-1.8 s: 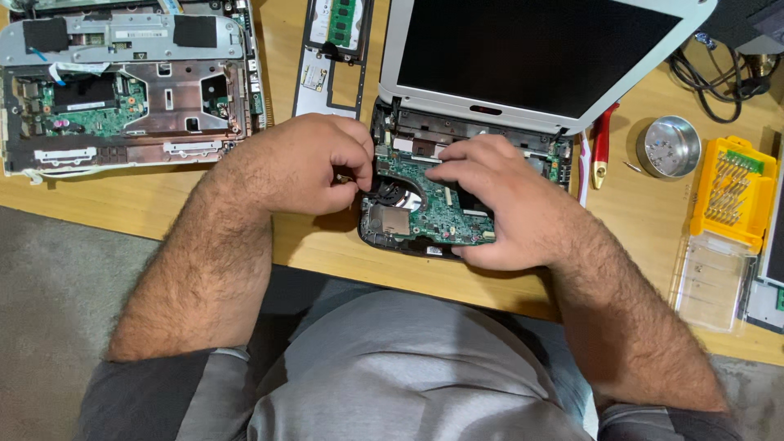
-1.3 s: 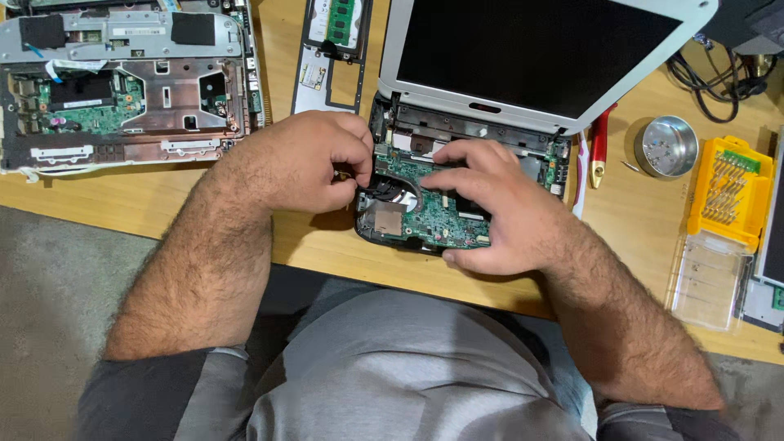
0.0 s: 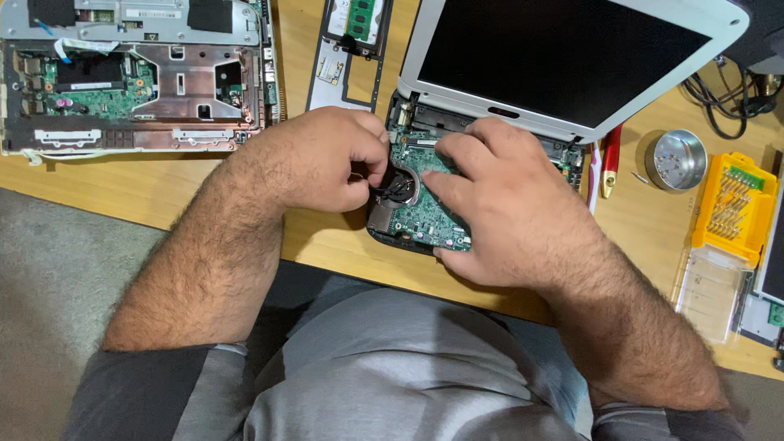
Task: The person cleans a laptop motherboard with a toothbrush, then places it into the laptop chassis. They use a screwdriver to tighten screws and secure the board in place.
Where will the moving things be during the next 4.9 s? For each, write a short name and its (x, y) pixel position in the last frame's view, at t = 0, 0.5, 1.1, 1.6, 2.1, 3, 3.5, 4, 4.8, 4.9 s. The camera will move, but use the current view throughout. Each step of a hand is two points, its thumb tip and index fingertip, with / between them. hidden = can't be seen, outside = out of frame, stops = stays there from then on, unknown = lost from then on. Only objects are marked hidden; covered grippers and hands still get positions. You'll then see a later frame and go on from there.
green laptop motherboard: (431, 201) (434, 201) (452, 188) (437, 194) (437, 194) (444, 192) (436, 197) (438, 197) (423, 199) (419, 200)
white netbook with open black chassis: (500, 115) (500, 115) (500, 115) (501, 113) (499, 116) (500, 118) (501, 120) (501, 122) (497, 128) (498, 132)
left hand: (366, 193)/(372, 195) (367, 192)/(376, 196) (371, 140)/(379, 75) (378, 156)/(385, 112) (378, 171)/(380, 117) (385, 191)/(374, 120) (390, 187)/(378, 116) (395, 117)/(389, 110) (379, 124)/(386, 121) (379, 125)/(395, 111)
right hand: (440, 260)/(428, 181) (443, 260)/(431, 180) (462, 246)/(442, 170) (450, 258)/(435, 172) (452, 261)/(432, 186) (461, 251)/(439, 180) (456, 259)/(430, 188) (465, 262)/(430, 186) (438, 263)/(421, 187) (432, 267)/(421, 188)

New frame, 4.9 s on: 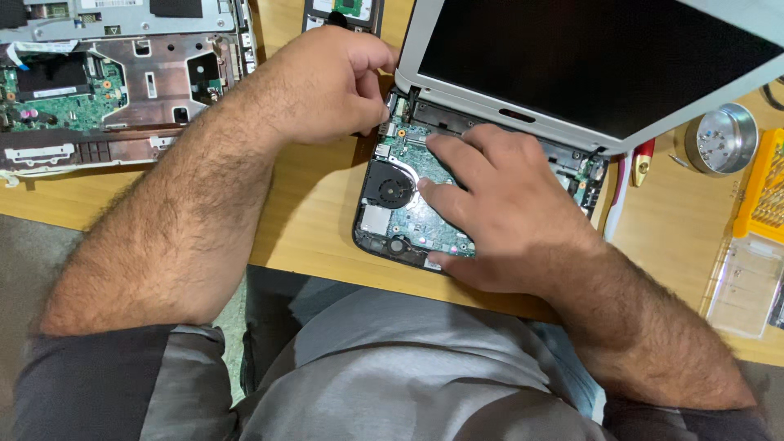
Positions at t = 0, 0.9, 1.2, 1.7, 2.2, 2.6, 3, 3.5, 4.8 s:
black and white cable bundle: hidden (509, 185) (496, 182) (531, 173) (511, 171) (494, 169) stops
left hand: (377, 117)/(394, 99) (399, 133)/(380, 106) (397, 148)/(374, 106) (404, 161)/(374, 105) (406, 172)/(383, 102) (407, 167)/(380, 100) (408, 171)/(381, 98) (406, 176)/(390, 93) (404, 176)/(388, 96)
right hand: (440, 271)/(426, 189) (503, 202)/(512, 179) (486, 194)/(505, 189) (539, 196)/(549, 197) (503, 234)/(493, 231) (486, 265)/(492, 233) (482, 261)/(484, 232) (487, 265)/(494, 239) (417, 237)/(411, 247)

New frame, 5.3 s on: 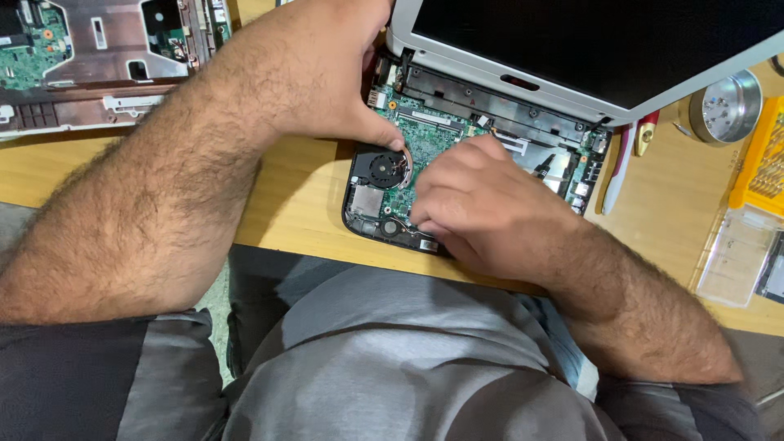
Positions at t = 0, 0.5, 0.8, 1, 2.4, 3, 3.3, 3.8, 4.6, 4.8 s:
left hand: (400, 162)/(389, 43) (391, 134)/(385, 42) (389, 136)/(384, 43) (400, 144)/(360, 73) (382, 180)/(417, 176) (377, 160)/(391, 185) (373, 185)/(385, 187) (414, 172)/(390, 158) (350, 173)/(352, 149) (353, 191)/(358, 158)
right hand: (420, 215)/(420, 228) (412, 224)/(415, 238) (425, 247)/(427, 210) (442, 255)/(450, 197) (466, 254)/(440, 197) (468, 255)/(442, 198) (467, 254)/(443, 198) (470, 254)/(443, 198) (476, 237)/(439, 191) (478, 238)/(443, 199)

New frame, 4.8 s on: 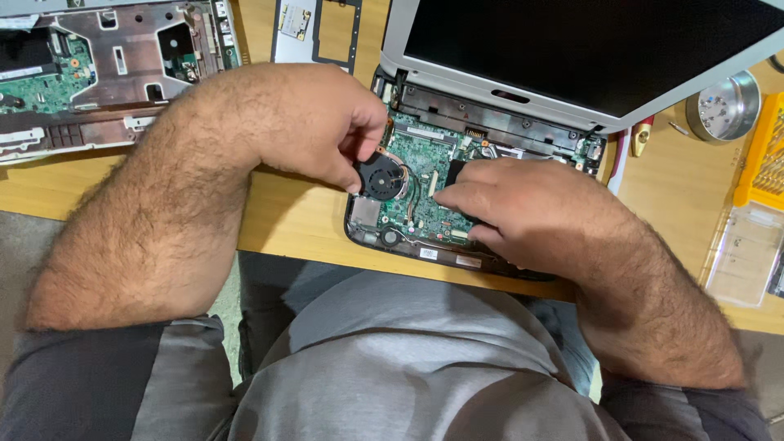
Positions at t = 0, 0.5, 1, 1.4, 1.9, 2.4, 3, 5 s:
white netbook with open black chassis: (507, 105) (507, 105) (508, 112) (510, 114) (510, 116) (501, 100) (517, 78) hidden
black cooling fan: (380, 176) (404, 177) stops
red-orange screwdriver: hidden hidden hidden (539, 224) (539, 224) (539, 224) (539, 224) outside
left hand: (353, 200)/(357, 169) (347, 132)/(341, 117) (367, 169)/(349, 128) (361, 179)/(360, 114) (388, 85)/(378, 81) (394, 48)/(375, 43) (409, 35)/(381, 38) unknown
right hand: (477, 242)/(442, 205) (467, 243)/(450, 194) (465, 241)/(455, 199) (485, 217)/(478, 186) outside (674, 171)/(688, 165) (593, 203)/(578, 188) outside

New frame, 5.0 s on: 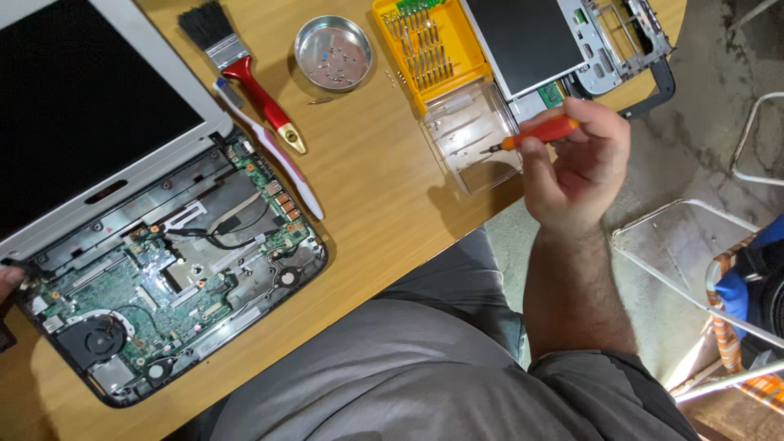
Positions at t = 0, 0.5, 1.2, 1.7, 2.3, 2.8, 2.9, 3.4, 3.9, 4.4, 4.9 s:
red-orange screwdriver: (534, 134) (519, 128) (354, 156) (51, 253) (40, 260) (21, 293) (20, 295) (30, 316) (36, 318) (44, 318) (146, 332)
right hand: (529, 141)/(573, 108) (514, 137)/(554, 99) (378, 164)/(409, 100) (101, 245)/(86, 180) (102, 254)/(83, 195) (100, 280)/(80, 234) (99, 282)/(79, 237) (113, 298)/(62, 282) (119, 302)/(60, 281) (133, 295)/(52, 267) (181, 337)/(157, 320)

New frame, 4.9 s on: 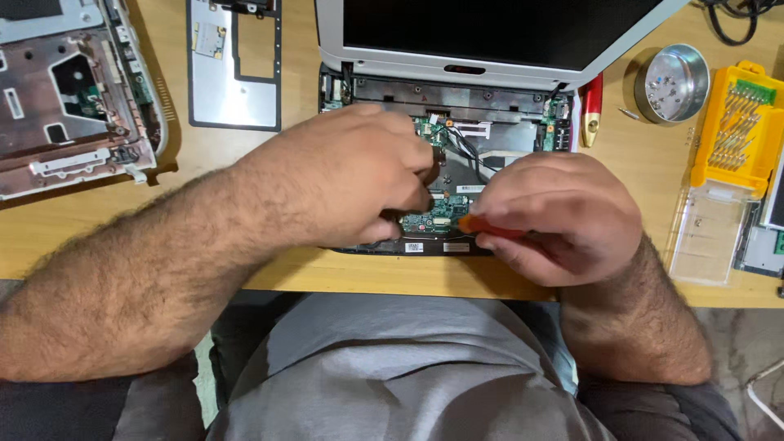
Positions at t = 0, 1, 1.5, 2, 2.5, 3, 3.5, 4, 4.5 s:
red-orange screwdriver: (488, 227) (441, 224) (434, 228) (446, 232) (449, 236) stops
left hand: (386, 241)/(413, 211) (378, 238)/(389, 221) (384, 228)/(395, 214) (382, 235)/(398, 213) (382, 241)/(404, 211) (383, 241)/(410, 205) (381, 243)/(404, 206) (321, 59)/(322, 91) (304, 49)/(277, 72)
right hand: (482, 245)/(489, 221) (448, 241)/(447, 220) (456, 250)/(439, 230) (435, 269)/(453, 242) (454, 258)/(463, 245) (439, 259)/(469, 251) (445, 261)/(452, 248) (440, 260)/(463, 247) (451, 260)/(469, 252)

